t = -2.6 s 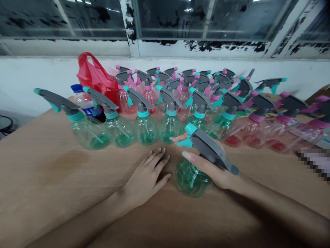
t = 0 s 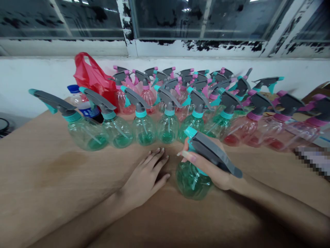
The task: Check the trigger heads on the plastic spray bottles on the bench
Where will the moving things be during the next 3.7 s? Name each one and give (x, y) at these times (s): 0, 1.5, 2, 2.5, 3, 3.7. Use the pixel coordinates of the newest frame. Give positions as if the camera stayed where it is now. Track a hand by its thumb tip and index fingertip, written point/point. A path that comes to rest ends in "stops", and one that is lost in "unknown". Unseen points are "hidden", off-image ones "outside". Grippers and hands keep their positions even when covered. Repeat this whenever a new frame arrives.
right hand: (182, 156)/(183, 157) (182, 156)/(176, 144) (186, 155)/(187, 158) (182, 157)/(177, 144) stops

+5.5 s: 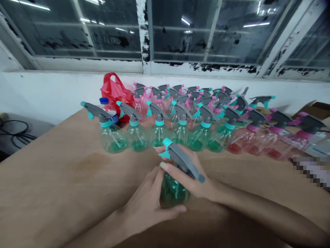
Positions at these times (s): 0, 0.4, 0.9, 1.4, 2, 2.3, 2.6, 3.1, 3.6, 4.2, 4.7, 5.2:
green spray bottle with grey and teal trigger: (176, 179) (132, 200) (84, 194) (74, 149) (86, 135) (82, 136) (84, 130) stops
green spray bottle with grey and teal trigger: (110, 131) (110, 131) (110, 131) (110, 131) (106, 139) (105, 143) (107, 164) (161, 178) (207, 179) (208, 164) stops
left hand: (182, 206)/(176, 167) (145, 222)/(141, 191) (97, 208)/(93, 174) (79, 156)/(74, 144) (89, 141)/(84, 129) (83, 145)/(71, 128) (88, 182)/(82, 159) (170, 205)/(160, 170) (220, 208)/(213, 171) (191, 190)/(190, 160) (191, 185)/(189, 161) (192, 184)/(189, 162)
right hand: (163, 168)/(159, 152) (102, 199)/(105, 170) (61, 229)/(72, 160) (84, 122)/(93, 109) (87, 122)/(89, 111) (86, 128)/(89, 116) (87, 147)/(90, 134) (150, 192)/(156, 164) (209, 177)/(198, 155) (203, 151)/(195, 141) (202, 152)/(197, 142) (206, 154)/(200, 142)

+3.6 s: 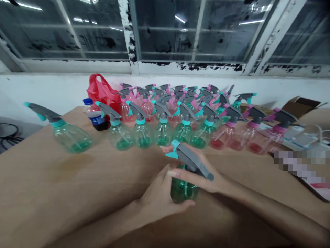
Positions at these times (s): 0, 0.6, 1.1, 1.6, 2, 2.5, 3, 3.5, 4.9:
green spray bottle with grey and teal trigger: (185, 176) (186, 161) (186, 161) (186, 160) (187, 162) stops
left hand: (193, 203)/(189, 168) (172, 187)/(172, 159) (172, 183)/(172, 159) (173, 182)/(172, 161) stops
right hand: (173, 173)/(166, 153) (176, 149)/(169, 140) (174, 150)/(171, 141) (177, 151)/(172, 141) stops

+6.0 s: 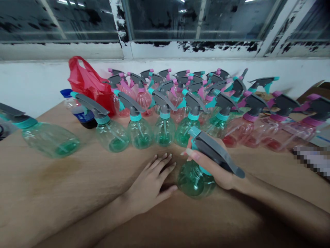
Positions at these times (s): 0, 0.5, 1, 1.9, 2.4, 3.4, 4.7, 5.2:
green spray bottle with grey and teal trigger: (201, 167) (199, 166) (199, 166) (199, 166) (200, 167) (199, 167) (201, 170) (178, 173)
right hand: (187, 153)/(189, 157) (187, 155)/(179, 144) (185, 155)/(180, 145) (185, 155)/(181, 146) (186, 157)/(180, 144) (186, 157)/(180, 144) (188, 165)/(179, 150) (164, 165)/(161, 147)

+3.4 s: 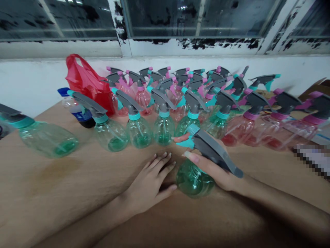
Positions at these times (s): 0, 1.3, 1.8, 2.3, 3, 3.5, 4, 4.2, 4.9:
green spray bottle with grey and teal trigger: (199, 167) (201, 170) (177, 172) (109, 195) (64, 157) (75, 137) (76, 129) stops
green spray bottle with grey and teal trigger: (107, 127) (107, 127) (107, 127) (107, 127) (107, 127) (105, 134) (103, 150) (109, 168) (186, 172)
left hand: (175, 187)/(175, 163) (177, 191)/(177, 160) (179, 216)/(172, 158) (132, 216)/(120, 169) (72, 169)/(50, 150) (79, 144)/(63, 133) (72, 165)/(57, 142) (112, 199)/(90, 159) (197, 202)/(182, 163)
right hand: (185, 156)/(180, 144) (187, 164)/(178, 150) (163, 164)/(159, 146) (57, 200)/(69, 169) (31, 138)/(41, 121) (82, 112)/(85, 101) (72, 126)/(80, 114) (69, 150)/(74, 131) (179, 188)/(171, 146)

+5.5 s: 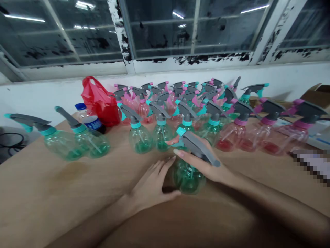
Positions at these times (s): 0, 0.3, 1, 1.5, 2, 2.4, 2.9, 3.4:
green spray bottle with grey and teal trigger: (190, 166) (191, 165) (194, 165) (194, 165) (194, 166) (197, 169) (196, 168) hidden
left hand: (179, 193)/(176, 159) (173, 186)/(174, 162) (173, 183)/(174, 165) (173, 183)/(173, 165) (173, 183)/(173, 165) (170, 180)/(170, 163) stops
right hand: (177, 155)/(171, 145) (177, 154)/(172, 145) (178, 153)/(174, 147) (178, 153)/(174, 147) (179, 154)/(175, 149) (182, 153)/(181, 158) (180, 155)/(175, 148) unknown

